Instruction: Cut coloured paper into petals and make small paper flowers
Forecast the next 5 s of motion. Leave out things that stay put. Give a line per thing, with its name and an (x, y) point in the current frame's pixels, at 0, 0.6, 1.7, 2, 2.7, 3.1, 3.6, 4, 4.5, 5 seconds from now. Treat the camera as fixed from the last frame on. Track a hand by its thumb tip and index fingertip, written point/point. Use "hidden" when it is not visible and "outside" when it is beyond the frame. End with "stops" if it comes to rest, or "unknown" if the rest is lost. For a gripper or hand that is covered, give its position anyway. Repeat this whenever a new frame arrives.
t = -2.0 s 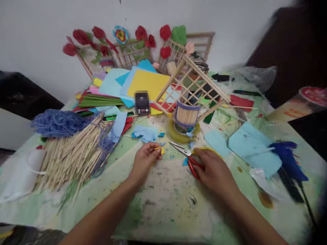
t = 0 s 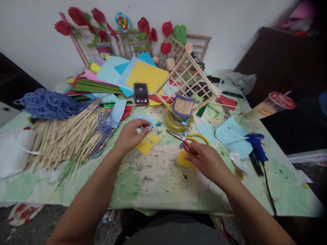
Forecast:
yellow paper piece: (185, 159) (167, 147) (170, 149) (171, 148) (172, 148) (172, 147) (172, 147) (174, 148) stops
left hand: (152, 129)/(152, 126) (163, 144)/(161, 142) (172, 146)/(171, 148) (172, 145)/(172, 148) (172, 145)/(171, 148) (173, 145)/(171, 145) (173, 146)/(170, 148) (174, 148)/(171, 149) (174, 146)/(172, 146) (176, 147)/(166, 157)
right hand: (188, 156)/(191, 156) (172, 157)/(169, 147) (175, 146)/(175, 149) (175, 145)/(176, 147) (177, 145)/(175, 147) (177, 145)/(175, 148) (177, 144)/(175, 148) (171, 151)/(173, 154) (173, 149)/(180, 156) (172, 148)/(180, 156)

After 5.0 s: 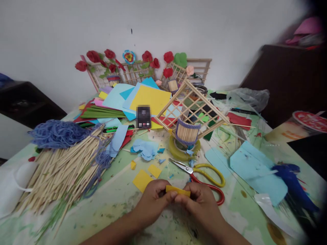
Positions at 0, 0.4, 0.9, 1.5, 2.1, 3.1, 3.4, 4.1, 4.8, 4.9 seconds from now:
left hand: (179, 192)/(168, 202) (177, 194)/(165, 204) (177, 193)/(170, 209) (175, 188)/(173, 195) (173, 187)/(172, 193) (169, 183)/(169, 167) (171, 210)/(177, 202) (172, 214)/(178, 201) (170, 213)/(176, 201) (169, 211)/(174, 197)
right hand: (174, 194)/(185, 204) (175, 194)/(190, 208) (176, 193)/(187, 209) (174, 192)/(188, 206) (182, 184)/(192, 201) (177, 198)/(178, 203) (179, 199)/(183, 201) (175, 185)/(178, 187) (172, 185)/(178, 186) (172, 184)/(178, 185)

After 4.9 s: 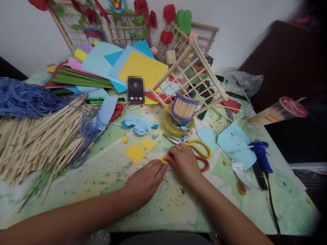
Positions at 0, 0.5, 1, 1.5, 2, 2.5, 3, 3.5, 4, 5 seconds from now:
left hand: (161, 177)/(166, 166) (159, 175)/(167, 167) (160, 173)/(165, 171) (162, 171)/(163, 170) (159, 171)/(161, 168) (162, 186)/(162, 171) (160, 184)/(161, 172) (158, 181)/(162, 171) stops
right hand: (165, 155)/(170, 157) (165, 156)/(169, 154) (168, 166)/(159, 164) (167, 170)/(163, 166) (166, 168)/(163, 168) (164, 164)/(166, 163) (163, 160)/(166, 159) (163, 160)/(166, 161) (166, 160)/(167, 163) (162, 162)/(165, 161)

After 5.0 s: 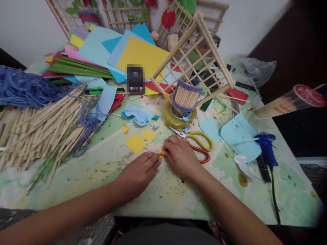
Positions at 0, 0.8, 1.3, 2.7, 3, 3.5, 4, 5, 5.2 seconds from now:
left hand: (158, 170)/(161, 162) (158, 171)/(162, 163) (156, 170)/(164, 161) (161, 157)/(160, 156) (157, 157)/(155, 157) (156, 160)/(153, 159) (156, 163)/(158, 161) (156, 166)/(160, 160) (156, 166)/(160, 161)
right hand: (163, 152)/(166, 152) (162, 150)/(165, 151) (162, 150)/(166, 151) (168, 148)/(169, 151) (164, 160)/(160, 153) (160, 160)/(160, 158) (161, 155)/(162, 157) stops

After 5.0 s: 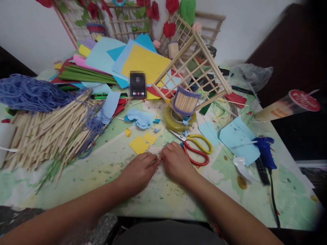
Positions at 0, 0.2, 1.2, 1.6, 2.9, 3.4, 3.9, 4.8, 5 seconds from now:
scissors with red and yellow handles: (190, 142) (190, 142) (190, 142) (190, 142) (185, 143) (181, 152) (179, 154) stops
yellow paper piece: (160, 159) (160, 158) (163, 156) (164, 155) (155, 134) (158, 137) (162, 143) (163, 144) (163, 146)
left hand: (157, 168)/(161, 162) (157, 167)/(161, 163) (160, 160)/(159, 160) (163, 160)/(164, 159) (157, 137)/(154, 138) (162, 143)/(157, 139) (168, 149)/(162, 145) (168, 151)/(163, 148) (168, 151)/(164, 148)
right hand: (164, 156)/(164, 159) (162, 155)/(163, 157) (166, 164)/(163, 161) (169, 155)/(166, 159) (190, 156)/(191, 136) (176, 166)/(180, 146) (173, 170)/(176, 149) (174, 172)/(175, 156) (174, 172)/(176, 157)

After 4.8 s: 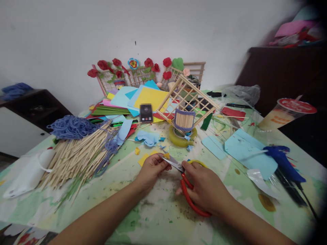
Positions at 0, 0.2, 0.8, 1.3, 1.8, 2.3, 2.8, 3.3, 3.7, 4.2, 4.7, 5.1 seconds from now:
scissors with red and yellow handles: (185, 171) (185, 172) (186, 175) (186, 175) (188, 170) (187, 171) (187, 172) (187, 173) (187, 174) (185, 162) (182, 166) (182, 167)
yellow paper piece: (167, 156) (167, 157) (166, 159) (164, 159) (163, 155) (165, 156) (166, 159) (165, 160) (164, 160) (161, 153) stops
left hand: (171, 161)/(168, 160) (171, 161)/(168, 161) (169, 165)/(168, 164) (168, 165)/(165, 167) (166, 156)/(163, 156) (166, 156)/(163, 156) (167, 161)/(165, 159) (167, 162)/(165, 161) (167, 162)/(165, 162) (164, 154)/(161, 153) (161, 153)/(158, 150) (165, 158)/(161, 152)
right hand: (180, 186)/(181, 170) (180, 185)/(181, 171) (181, 189)/(182, 173) (182, 189)/(186, 181) (184, 181)/(185, 168) (185, 184)/(184, 170) (185, 186)/(184, 172) (183, 187)/(183, 171) (185, 188)/(182, 175) (182, 170)/(182, 160) (179, 175)/(179, 162) (177, 179)/(180, 164)

